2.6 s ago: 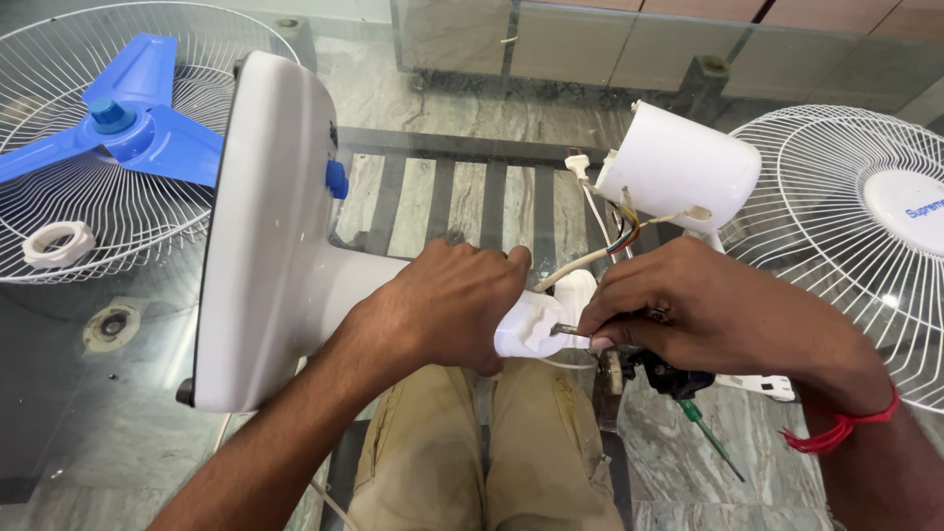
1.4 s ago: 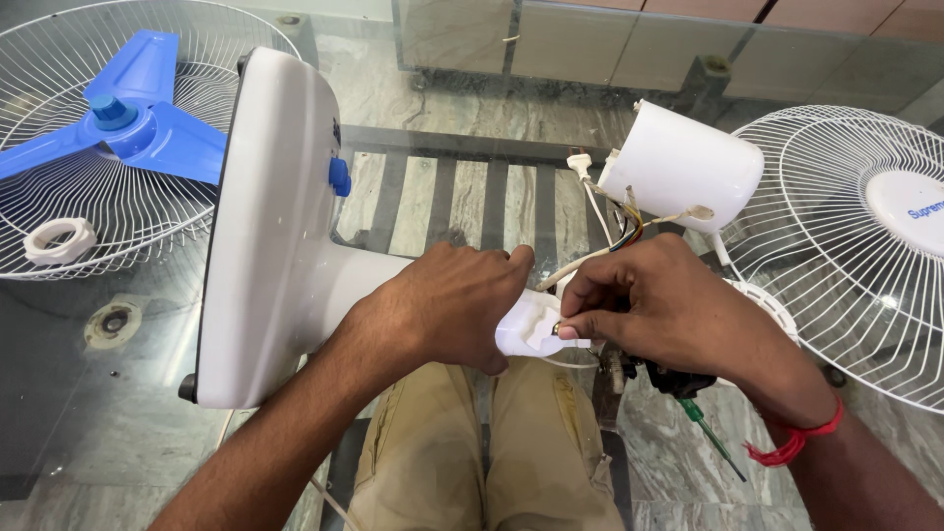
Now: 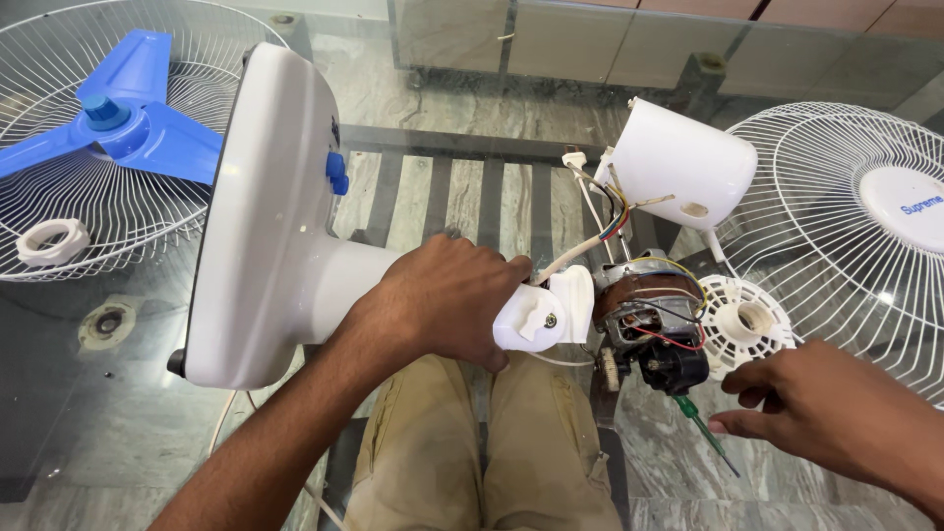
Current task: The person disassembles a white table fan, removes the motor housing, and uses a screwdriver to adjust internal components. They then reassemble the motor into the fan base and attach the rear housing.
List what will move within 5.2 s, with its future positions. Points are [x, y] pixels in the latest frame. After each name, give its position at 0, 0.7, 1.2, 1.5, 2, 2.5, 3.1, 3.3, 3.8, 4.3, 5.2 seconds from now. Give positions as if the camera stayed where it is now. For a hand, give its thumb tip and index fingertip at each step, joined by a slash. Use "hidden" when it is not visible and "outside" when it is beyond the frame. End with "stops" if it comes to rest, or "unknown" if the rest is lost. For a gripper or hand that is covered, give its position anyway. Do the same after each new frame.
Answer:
white fan base with neck: [286, 240] [286, 240] [292, 240] [293, 242] [286, 261] [278, 277] [276, 262] stops
green-handled screwdriver: [699, 423] [769, 414] [670, 317] [649, 307] [640, 330] [626, 332] [604, 344] [594, 338] [585, 327] [581, 318] [590, 328]
left hand: [488, 362]/[497, 288] [488, 358]/[497, 289] [492, 359]/[505, 286] [492, 359]/[505, 296] [541, 391]/[489, 316] [497, 373]/[494, 314] [512, 380]/[497, 316] [510, 375]/[493, 325] [508, 375]/[487, 325] [509, 374]/[493, 320] [514, 381]/[494, 320]
right hand: [714, 424]/[741, 403] [781, 433]/[780, 411] [659, 328]/[676, 293] [630, 324]/[682, 287] [601, 339]/[688, 298] [596, 345]/[678, 328] [591, 348]/[658, 336] [612, 358]/[663, 317] [609, 337]/[649, 306] [608, 336]/[630, 286] [628, 346]/[643, 311]

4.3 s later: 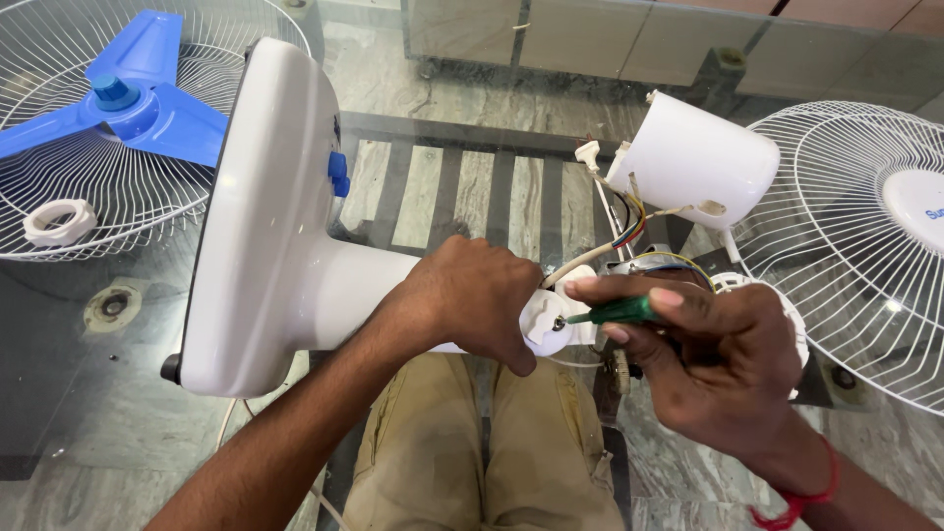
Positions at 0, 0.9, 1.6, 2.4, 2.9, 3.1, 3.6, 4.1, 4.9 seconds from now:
green-handled screwdriver: [612, 311] [624, 326] [619, 324] [617, 313] [621, 317] [618, 322] [619, 307] [611, 320] [620, 324]
right hand: [622, 333]/[649, 282] [642, 345]/[662, 308] [636, 328]/[679, 300] [609, 321]/[662, 297] [641, 325]/[645, 292] [633, 326]/[650, 292] [639, 328]/[649, 281] [641, 329]/[648, 297] [637, 326]/[653, 303]

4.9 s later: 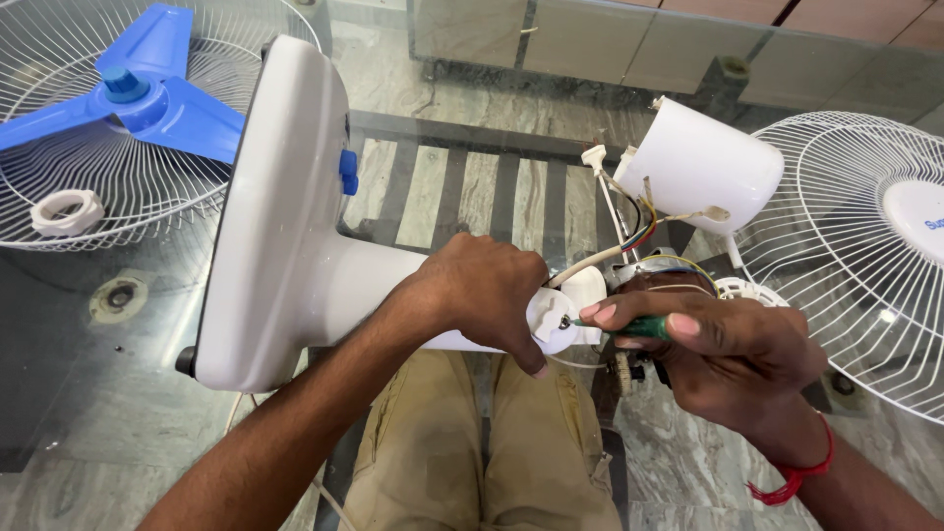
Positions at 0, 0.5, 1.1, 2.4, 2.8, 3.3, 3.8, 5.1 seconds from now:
green-handled screwdriver: [628, 326] [628, 333] [624, 343] [612, 342] [620, 355] [620, 341] [638, 336] [624, 317]
left hand: [530, 379]/[509, 314] [529, 376]/[510, 313] [532, 377]/[538, 279] [533, 382]/[533, 286] [532, 379]/[535, 278] [511, 388]/[541, 288] [500, 358]/[489, 302] [498, 360]/[489, 305]
right hand: [644, 328]/[664, 305] [628, 341]/[638, 307] [635, 355]/[659, 324] [620, 363]/[650, 339] [621, 383]/[638, 349] [634, 369]/[662, 329] [672, 347]/[659, 338] [655, 334]/[663, 298]

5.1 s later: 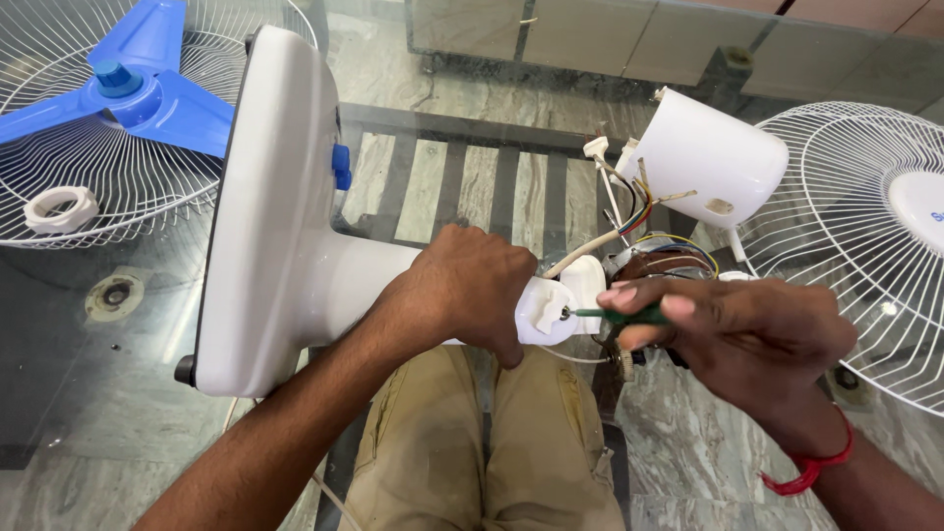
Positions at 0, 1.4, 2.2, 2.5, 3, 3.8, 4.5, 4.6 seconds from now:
right hand: [655, 333]/[663, 296] [628, 329]/[660, 284] [640, 343]/[641, 326] [622, 326]/[648, 289] [631, 325]/[629, 316] [620, 346]/[632, 297] [625, 329]/[666, 279] [627, 319]/[668, 272]

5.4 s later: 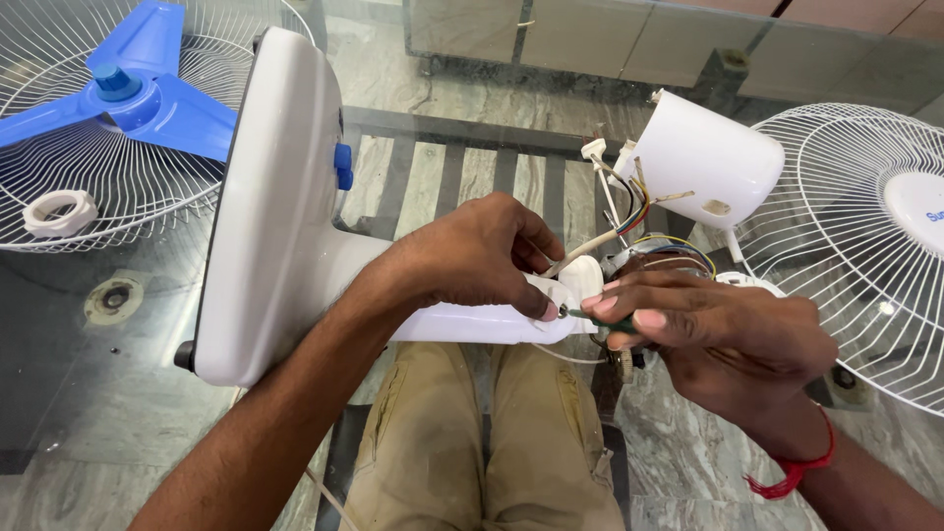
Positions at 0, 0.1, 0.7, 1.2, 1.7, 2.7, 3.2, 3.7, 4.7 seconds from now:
right hand: [633, 326]/[637, 303] [635, 325]/[643, 290] [639, 316]/[652, 291] [618, 324]/[635, 282] [628, 333]/[640, 295] [636, 324]/[647, 294] [633, 326]/[650, 287] [641, 336]/[663, 303] [629, 327]/[655, 305]

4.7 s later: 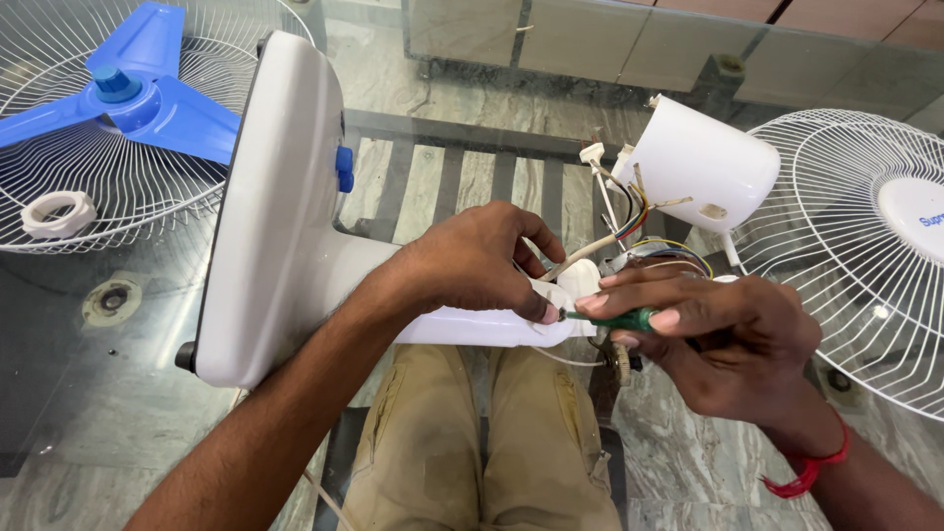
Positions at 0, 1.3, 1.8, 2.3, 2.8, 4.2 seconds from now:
right hand: [628, 331]/[654, 311] [627, 343]/[644, 313] [643, 356]/[658, 320] [633, 340]/[674, 308] [653, 356]/[663, 329] [638, 350]/[677, 331]

